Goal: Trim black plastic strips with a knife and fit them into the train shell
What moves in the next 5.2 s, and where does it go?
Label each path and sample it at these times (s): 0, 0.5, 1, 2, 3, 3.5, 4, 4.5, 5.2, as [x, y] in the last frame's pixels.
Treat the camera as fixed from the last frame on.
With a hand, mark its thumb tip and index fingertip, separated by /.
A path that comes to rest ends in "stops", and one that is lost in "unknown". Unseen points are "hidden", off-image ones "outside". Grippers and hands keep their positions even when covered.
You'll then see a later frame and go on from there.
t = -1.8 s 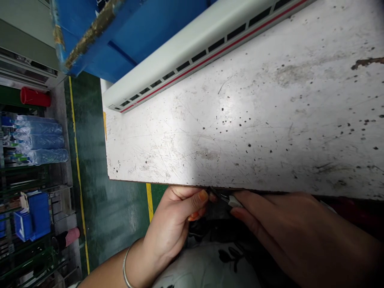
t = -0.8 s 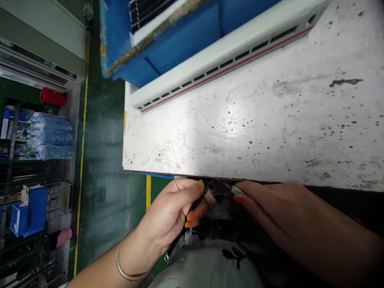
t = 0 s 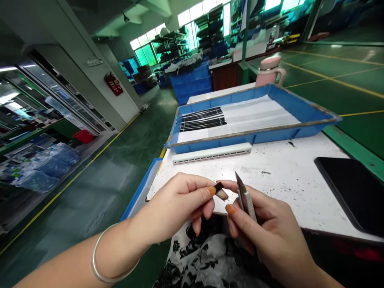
black plastic strip: [218, 187] [219, 188] [220, 185] [208, 198] [201, 193] [202, 193] [202, 193] [200, 190] [216, 216]
craft knife with white handle: [248, 207] [251, 204] [251, 200] [241, 208] [234, 210] [234, 210] [234, 210] [235, 211] [242, 223]
left hand: [220, 188]/[211, 216] [222, 190]/[213, 217] [224, 187]/[209, 211] [214, 197]/[218, 213] [207, 192]/[211, 209] [207, 192]/[212, 207] [208, 191]/[209, 211] [208, 190]/[216, 203] [224, 216]/[225, 232]
right hand: [226, 203]/[216, 184] [227, 199]/[217, 183] [228, 198]/[217, 183] [233, 207]/[224, 196] [226, 210]/[220, 200] [227, 214]/[218, 197] [228, 214]/[219, 198] [229, 215]/[220, 200] [239, 227]/[239, 229]

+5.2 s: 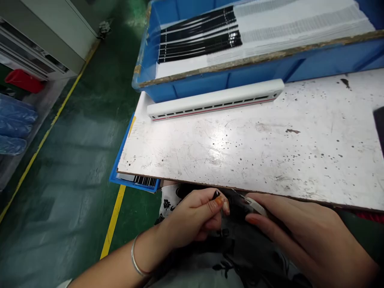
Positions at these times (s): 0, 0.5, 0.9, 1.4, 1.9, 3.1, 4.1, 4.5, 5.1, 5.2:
black plastic strip: [215, 194] [214, 188] stops
craft knife with white handle: [255, 206] [240, 199] [232, 196] [232, 197] [232, 197] [233, 201] stops
left hand: [228, 197]/[227, 213] [223, 188]/[225, 205] [217, 187]/[209, 211] [217, 187]/[204, 212] stops
right hand: [252, 214]/[248, 213] [238, 199]/[244, 215] [231, 196]/[239, 215] [231, 197]/[239, 218] [230, 199]/[239, 219] [246, 209]/[235, 219] [244, 210]/[239, 224] [238, 206]/[244, 220] [249, 217]/[233, 218] [251, 217]/[233, 218]

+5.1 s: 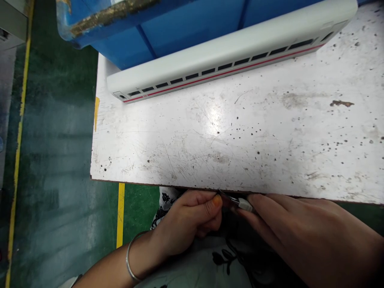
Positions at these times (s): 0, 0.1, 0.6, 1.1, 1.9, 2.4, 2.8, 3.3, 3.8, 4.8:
left hand: [224, 196]/[210, 225] [224, 195]/[210, 224] [227, 195]/[211, 224] [227, 195]/[210, 226] [224, 195]/[211, 224] [223, 195]/[209, 225] [224, 196]/[208, 225] [224, 198]/[229, 219] stops
right hand: [266, 226]/[246, 228] [269, 226]/[246, 228] [263, 220]/[264, 238] [258, 218]/[262, 237] [260, 222]/[256, 236] [261, 225]/[251, 234] [260, 217]/[253, 232] [259, 212]/[259, 233] [248, 212]/[251, 229] [253, 211]/[248, 226]

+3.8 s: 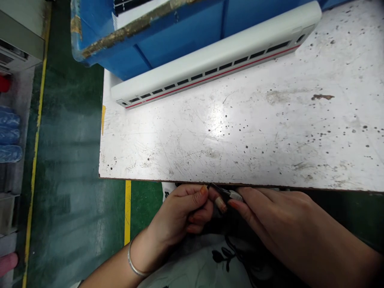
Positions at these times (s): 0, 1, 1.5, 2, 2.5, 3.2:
black plastic strip: [206, 187] [210, 187] [206, 189] [178, 275] outside hidden
craft knife with white handle: [235, 195] [232, 196] [243, 194] [252, 216] [274, 285] [295, 149]
left hand: [210, 187]/[224, 209] [214, 186]/[223, 209] [211, 190]/[223, 212] [193, 203]/[223, 244] [176, 238]/outside unknown
right hand: [238, 201]/[244, 219] [245, 202]/[242, 217] [245, 197]/[254, 222] [229, 216]/[209, 189] [236, 279]/outside [285, 155]/[244, 139]

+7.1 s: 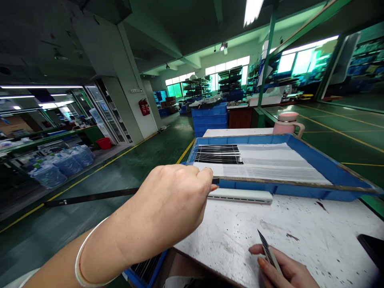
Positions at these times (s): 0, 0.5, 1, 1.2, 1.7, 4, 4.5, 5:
black plastic strip: [135, 191] [136, 192] [142, 201] [220, 258] outside [234, 284] stops
craft knife with white handle: hidden hidden [274, 262] [280, 283] outside hidden outside outside
left hand: [196, 187]/[203, 189] [195, 187]/[203, 189] [207, 198]/[206, 202] [222, 257]/[218, 276] outside [238, 283]/outside [239, 283]/outside [239, 282]/outside

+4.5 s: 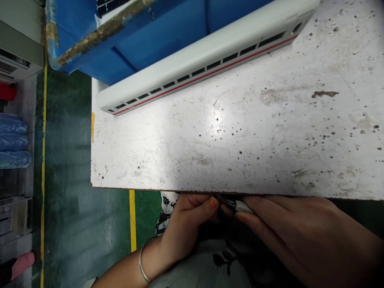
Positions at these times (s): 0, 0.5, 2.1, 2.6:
left hand: [220, 197]/[229, 221] [220, 197]/[227, 219] [213, 196]/[213, 228] [217, 196]/[203, 226]
right hand: [258, 223]/[245, 231] [232, 221]/[237, 213] unknown

